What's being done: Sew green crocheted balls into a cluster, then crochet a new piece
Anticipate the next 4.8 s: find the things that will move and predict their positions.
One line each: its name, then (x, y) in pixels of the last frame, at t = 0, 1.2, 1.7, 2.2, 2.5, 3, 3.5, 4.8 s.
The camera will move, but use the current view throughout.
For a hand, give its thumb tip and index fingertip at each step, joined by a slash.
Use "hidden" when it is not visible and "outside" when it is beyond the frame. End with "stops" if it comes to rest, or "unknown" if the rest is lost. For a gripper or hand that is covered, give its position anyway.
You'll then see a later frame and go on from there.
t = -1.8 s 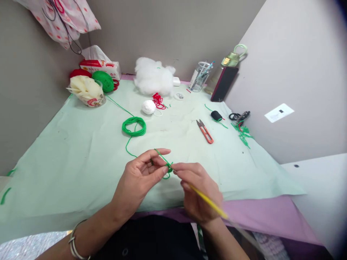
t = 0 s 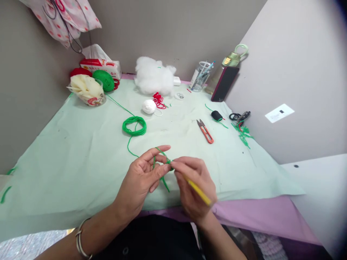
yellow-handled crochet hook: (201, 194) (208, 161) (211, 200) (183, 210) (213, 167) (219, 172) (210, 162) (210, 178)
right hand: (178, 171)/(170, 164) (193, 160)/(183, 162) (183, 180)/(173, 174) (174, 179)/(165, 170) (193, 165)/(183, 164) (192, 166)/(183, 162) (196, 161)/(185, 161) (182, 169)/(175, 164)

